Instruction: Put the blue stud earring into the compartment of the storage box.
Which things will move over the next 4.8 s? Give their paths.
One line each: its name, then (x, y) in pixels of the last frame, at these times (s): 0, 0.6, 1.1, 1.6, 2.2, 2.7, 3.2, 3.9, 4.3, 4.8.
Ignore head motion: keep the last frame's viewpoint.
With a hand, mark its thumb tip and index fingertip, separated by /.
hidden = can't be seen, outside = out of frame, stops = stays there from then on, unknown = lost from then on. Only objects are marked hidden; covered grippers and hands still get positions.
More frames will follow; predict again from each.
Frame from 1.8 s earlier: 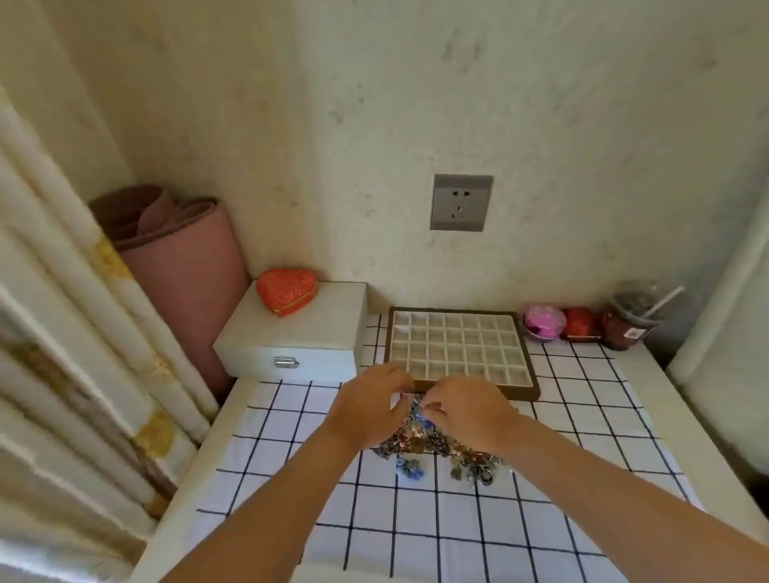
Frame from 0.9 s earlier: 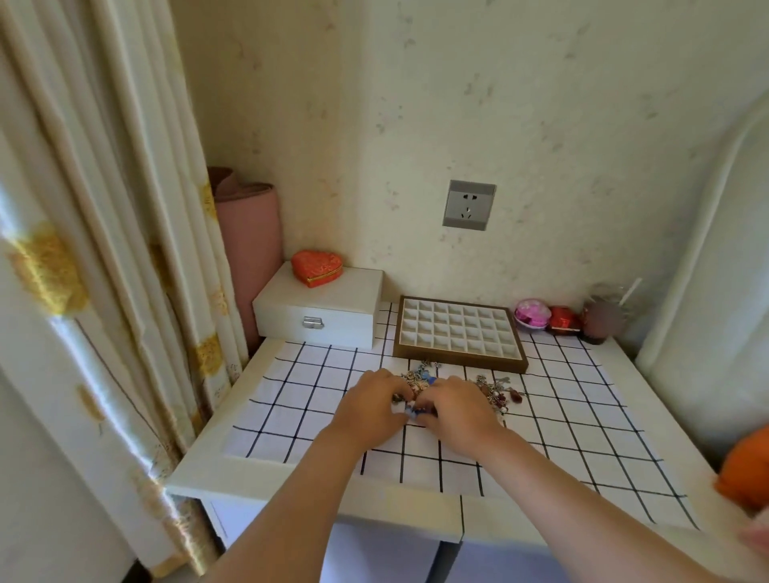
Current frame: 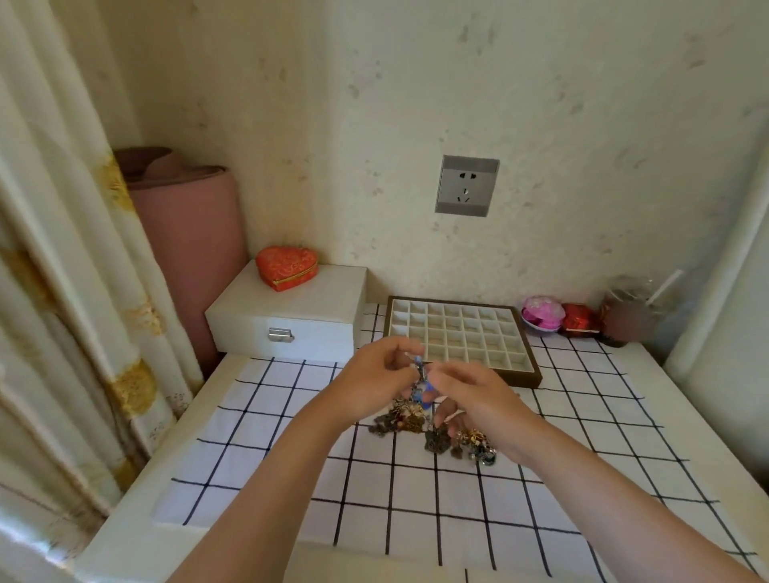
blue flower earring: (421, 375) (409, 357) (405, 348) (465, 357) (483, 392) (414, 380) (398, 385) (407, 379) (402, 388) (399, 389)
brown storage box with white compartments: (460, 340) (460, 340) (460, 340) (455, 338) (467, 364) (473, 371) stops
left hand: (411, 373)/(424, 352) (405, 360)/(414, 357) (403, 342)/(410, 339) (406, 365)/(415, 342) (406, 394)/(418, 386) (387, 377)/(400, 366) (387, 383)/(396, 375) (407, 381)/(397, 370) (384, 377)/(392, 374) (386, 377)/(401, 373)
right hand: (429, 374)/(420, 372) (417, 350)/(408, 336) (412, 341)/(406, 336) (464, 354)/(460, 353) (482, 384)/(484, 389) (413, 379)/(410, 369) (400, 387)/(397, 380) (407, 376)/(403, 371) (399, 375)/(401, 380) (424, 387)/(401, 395)

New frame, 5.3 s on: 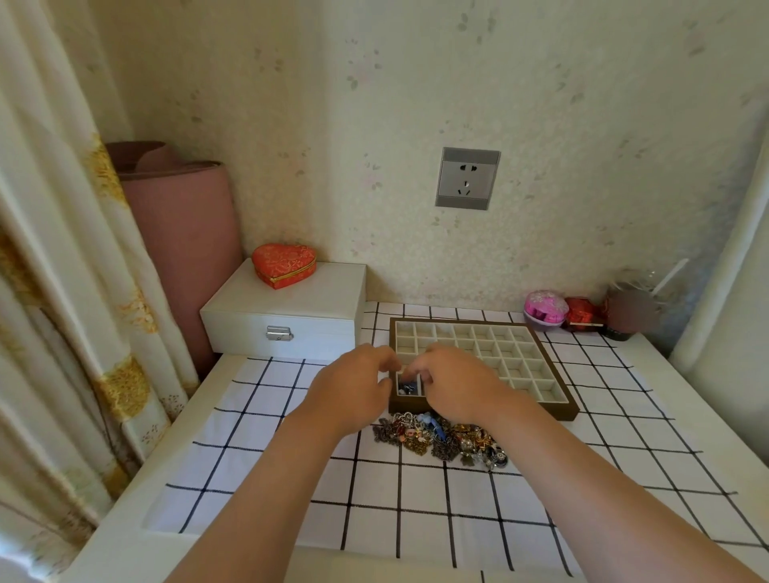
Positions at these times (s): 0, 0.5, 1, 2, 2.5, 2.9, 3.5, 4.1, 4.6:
blue flower earring: (434, 427) (434, 427) (434, 427) (434, 427) (438, 422) (435, 375) (422, 355) (429, 384) (433, 388)
left hand: (390, 373)/(405, 362) (407, 388)/(413, 377) (387, 388)/(408, 381) (406, 398)/(413, 393) (426, 418)/(444, 398) (432, 378)/(434, 373) (415, 348)/(423, 345) (401, 377)/(417, 375) (426, 383)/(438, 369)
right hand: (434, 379)/(395, 374) (445, 380)/(411, 383) (423, 373)/(403, 384) (415, 412)/(440, 415) (428, 396)/(431, 410) (432, 372)/(430, 363) (423, 355)/(420, 346) (424, 378)/(423, 380) (447, 379)/(451, 398)

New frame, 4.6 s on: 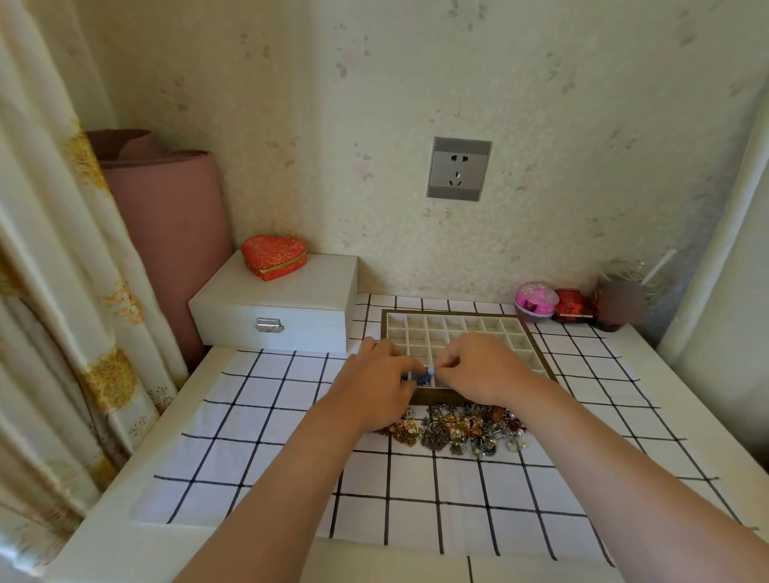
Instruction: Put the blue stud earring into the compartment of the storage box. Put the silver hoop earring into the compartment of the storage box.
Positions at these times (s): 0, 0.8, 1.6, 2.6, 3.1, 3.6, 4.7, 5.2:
left hand: (416, 373)/(428, 360) (414, 374)/(427, 365) (427, 368)/(431, 371) (398, 376)/(424, 365) (409, 378)/(425, 368) (412, 380)/(426, 372) (384, 416)/(400, 402) (386, 411)/(402, 398)
right hand: (437, 369)/(441, 388) (436, 373)/(430, 379) (426, 379)/(422, 383) (443, 369)/(412, 374) (447, 364)/(421, 376) (444, 370)/(419, 384) (410, 417)/(400, 415) (411, 416)/(407, 421)

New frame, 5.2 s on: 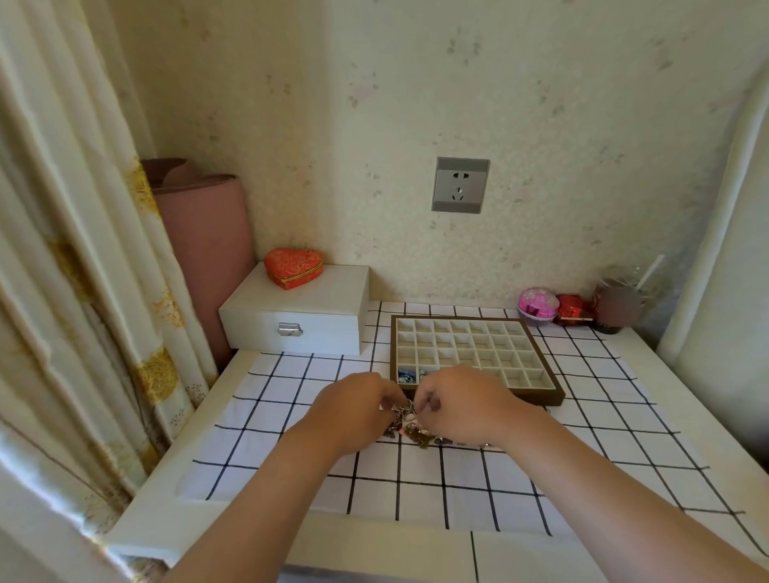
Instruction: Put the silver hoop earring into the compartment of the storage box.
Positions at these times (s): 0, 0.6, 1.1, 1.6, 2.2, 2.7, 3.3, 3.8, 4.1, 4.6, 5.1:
silver heart-shaped hoop earring: (405, 411) (394, 417) (401, 416) (406, 395) (429, 356) (459, 372) (450, 370) (453, 377) hidden hidden hidden
small silver hoop earring: hidden hidden hidden hidden (421, 407) (421, 407) (421, 407) (421, 407) (421, 407) (421, 407) (425, 388)
left hand: (396, 405)/(411, 393) (381, 402)/(390, 397) (396, 412)/(400, 405) (402, 381)/(399, 387) (417, 342)/(420, 350) (452, 367)/(450, 369) (436, 364)/(447, 366) (429, 355)/(442, 359) (414, 360)/(428, 359) (412, 386)/(422, 359) (398, 396)/(406, 391)
right hand: (419, 409)/(416, 414) (399, 413)/(387, 405) (398, 410)/(389, 403) (401, 383)/(400, 389) (440, 369)/(430, 364) (459, 359)/(456, 362) (446, 366)/(438, 364) (474, 372)/(444, 378) (465, 372)/(439, 376) (448, 366)/(429, 365) (424, 397)/(416, 402)

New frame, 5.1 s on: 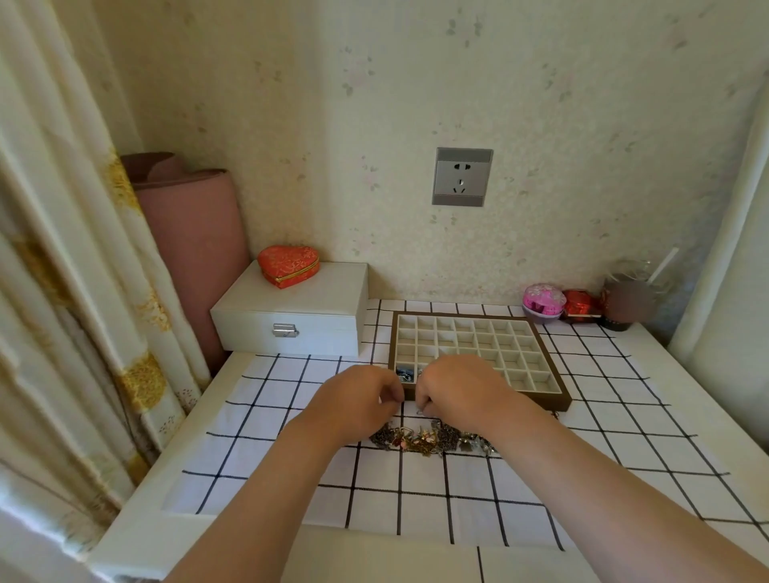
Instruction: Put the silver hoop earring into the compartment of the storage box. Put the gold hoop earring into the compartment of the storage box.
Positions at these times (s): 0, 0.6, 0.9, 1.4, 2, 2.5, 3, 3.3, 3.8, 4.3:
small silver hoop earring: (425, 391) (430, 366) (450, 347) (449, 370) hidden hidden hidden hidden hidden hidden
small gold hoop earring: hidden hidden hidden hidden (409, 434) (394, 434) (401, 431) (400, 430) (403, 412) (412, 391)
left hand: (398, 400)/(406, 395) (427, 370)/(429, 359) (432, 350)/(435, 351) (434, 376)/(443, 365) (405, 375)/(419, 373) (382, 423)/(390, 420) (380, 421)/(388, 419) (380, 419)/(391, 416) (390, 397)/(406, 391) (409, 396)/(420, 372)
right hand: (425, 400)/(416, 405) (430, 357)/(430, 365) (451, 337)/(453, 352) (456, 368)/(459, 383) (449, 366)/(452, 389) (404, 424)/(399, 426) (406, 425)/(399, 424) (402, 423)/(398, 423) (404, 406)/(401, 413) (417, 393)/(401, 380)

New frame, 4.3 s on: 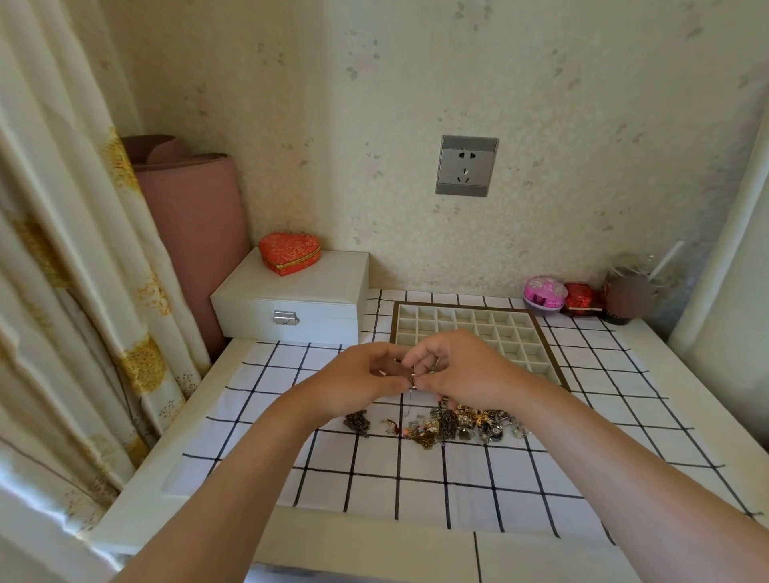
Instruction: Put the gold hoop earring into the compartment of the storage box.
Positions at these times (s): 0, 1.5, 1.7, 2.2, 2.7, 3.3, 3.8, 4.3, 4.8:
small gold hoop earring: (412, 380) (449, 366) stops
bright gold hoop earring: hidden (462, 410) (462, 410) (460, 403) (464, 384) (449, 360) (449, 376) (463, 332) (463, 340)
left hand: (409, 384)/(421, 361) (442, 375)/(451, 365) (442, 379)/(454, 367) (437, 385)/(444, 350) (436, 337)/(449, 334) (440, 353)/(447, 351) (426, 400)/(430, 400) (459, 335)/(454, 333) (454, 346)/(464, 343)
right hand: (418, 381)/(402, 369) (448, 362)/(444, 365) (458, 359)/(448, 369) (474, 396)/(457, 397) (469, 372)/(467, 374) (455, 352)/(446, 350) (448, 368)/(443, 367) (465, 317)/(461, 315) (472, 337)/(469, 343)

